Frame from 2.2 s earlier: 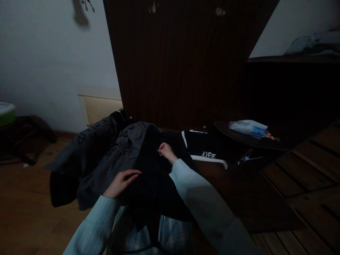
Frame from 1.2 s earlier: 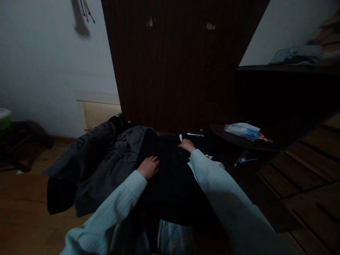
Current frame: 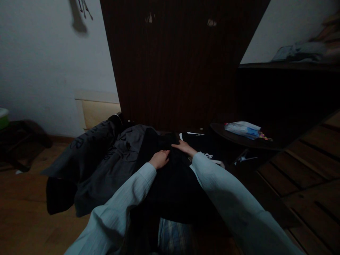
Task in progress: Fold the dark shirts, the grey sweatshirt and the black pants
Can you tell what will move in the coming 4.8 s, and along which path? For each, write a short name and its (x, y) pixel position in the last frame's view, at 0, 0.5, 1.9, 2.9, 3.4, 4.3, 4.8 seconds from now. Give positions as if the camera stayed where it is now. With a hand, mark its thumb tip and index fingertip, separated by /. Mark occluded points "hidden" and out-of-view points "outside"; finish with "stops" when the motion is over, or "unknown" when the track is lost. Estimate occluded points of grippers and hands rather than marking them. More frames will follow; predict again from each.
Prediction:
black Nike shirt: (167, 183) (171, 183) (162, 187) (160, 186) (162, 183) (162, 176) (162, 178)
left hand: (168, 159)/(170, 153) (176, 150)/(183, 149) (168, 137)/(167, 134) (159, 148)/(161, 140) (153, 140)/(152, 136) (157, 134)/(154, 127) (156, 166)/(159, 156)
right hand: (172, 145)/(174, 145) (184, 174)/(183, 167) (180, 233)/(174, 225) (168, 154)/(167, 148) (165, 141)/(167, 138) (171, 131)/(173, 128) (169, 165)/(167, 155)

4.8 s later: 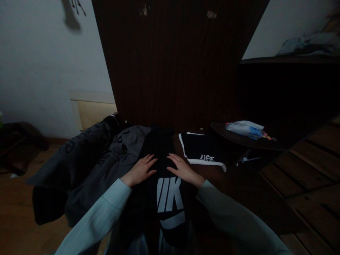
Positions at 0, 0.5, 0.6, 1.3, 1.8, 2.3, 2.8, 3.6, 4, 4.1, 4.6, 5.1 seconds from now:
black Nike shirt: (160, 183) (164, 184) (165, 186) (163, 185) (164, 186) (163, 185) (163, 186) (164, 181) (164, 181) (164, 180) (166, 178) (166, 175)
left hand: (154, 169)/(157, 159) (159, 175)/(160, 166) (163, 173)/(163, 169) (162, 159)/(162, 151) (162, 160)/(163, 152) (157, 157)/(162, 152) (152, 160)/(154, 157) (156, 165)/(156, 157) (156, 161)/(156, 153) (156, 161)/(156, 155) (159, 189)/(162, 178) (162, 169)/(163, 161)
right hand: (168, 168)/(166, 158) (173, 172)/(172, 164) (174, 168)/(174, 165) (163, 159)/(166, 150) (165, 157)/(163, 151) (167, 161)/(163, 155) (165, 159)/(163, 161) (163, 155)/(163, 157) (164, 160)/(163, 157) (163, 159)/(163, 157) (168, 172)/(166, 161) (168, 158)/(167, 153)

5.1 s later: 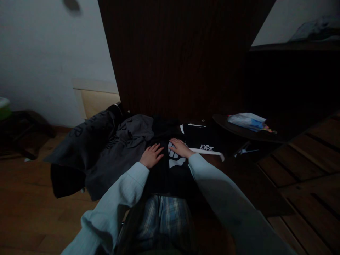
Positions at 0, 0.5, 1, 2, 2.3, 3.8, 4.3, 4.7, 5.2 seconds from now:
left hand: (163, 156)/(164, 149) (156, 171)/(159, 164) (154, 202)/(158, 178) (164, 184)/(165, 180) (170, 178)/(169, 178) (166, 193)/(172, 195) (169, 171)/(172, 163) (167, 163)/(169, 156) (168, 167)/(171, 159)
right hand: (169, 147)/(168, 142) (173, 174)/(174, 173) (164, 169)/(170, 169) (170, 148)/(172, 150) (168, 146)/(170, 148) (173, 139)/(175, 144) (185, 160)/(190, 163) (183, 172)/(186, 164) (181, 193)/(181, 178)

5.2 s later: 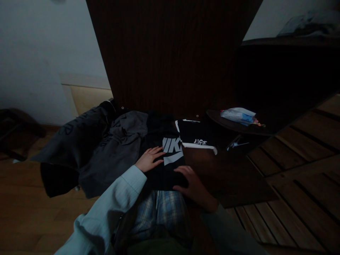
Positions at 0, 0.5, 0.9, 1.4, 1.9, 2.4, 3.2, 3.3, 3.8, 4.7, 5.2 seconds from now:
black Nike shirt: (164, 154) (163, 155) (163, 155) (163, 159) (164, 160) (163, 162) stops
left hand: (163, 161)/(166, 154) (161, 159)/(166, 152) (162, 160)/(166, 153) (167, 181)/(168, 166) (169, 158)/(168, 148) (169, 175)/(167, 165) (170, 174)/(171, 160) (169, 175)/(171, 161) unknown
right hand: (175, 185)/(174, 171) (168, 187)/(161, 182) (173, 173)/(167, 165) (174, 183)/(171, 167) (167, 164)/(167, 152) (170, 186)/(168, 169) (163, 128)/(160, 125) (164, 128)/(162, 126) (162, 123)/(161, 123) stops

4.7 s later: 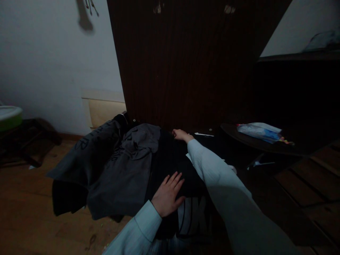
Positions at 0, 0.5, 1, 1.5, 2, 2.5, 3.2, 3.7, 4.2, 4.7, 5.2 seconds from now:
right hand: (175, 138)/(172, 135) (175, 136)/(172, 136) (174, 138)/(171, 133) (168, 140)/(171, 134) (169, 145)/(170, 141) (169, 141)/(170, 135) (176, 176)/(174, 162) (176, 177)/(174, 160) (176, 179)/(174, 163) (176, 187)/(174, 165) (176, 187)/(175, 166)

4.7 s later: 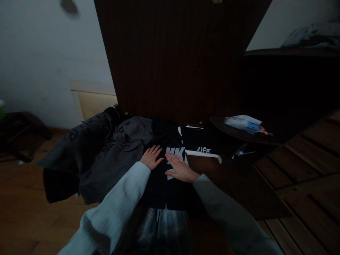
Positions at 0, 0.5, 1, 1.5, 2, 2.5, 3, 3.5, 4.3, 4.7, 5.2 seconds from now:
black Nike shirt: (167, 166) (167, 167) (167, 166) (166, 167) (166, 165) (167, 167) (166, 169) (165, 171) (165, 171) (165, 180) (165, 154)
left hand: (163, 159)/(163, 150) (163, 159)/(162, 150) (163, 159)/(162, 150) (155, 156)/(160, 148) (139, 166)/(150, 161) (135, 192)/(152, 176) (142, 192)/(152, 183) (143, 203)/(151, 191) (140, 192)/(149, 190) (136, 205)/(146, 199) (150, 152)/(147, 154)
right hand: (165, 175)/(164, 155) (165, 174)/(165, 157) (166, 174)/(165, 157) (158, 171)/(158, 156) (160, 169)/(158, 155) (160, 167)/(158, 155) (194, 211)/(187, 187) (192, 201)/(182, 191) (191, 203)/(181, 193) (202, 228)/(190, 211) (184, 157)/(184, 156)

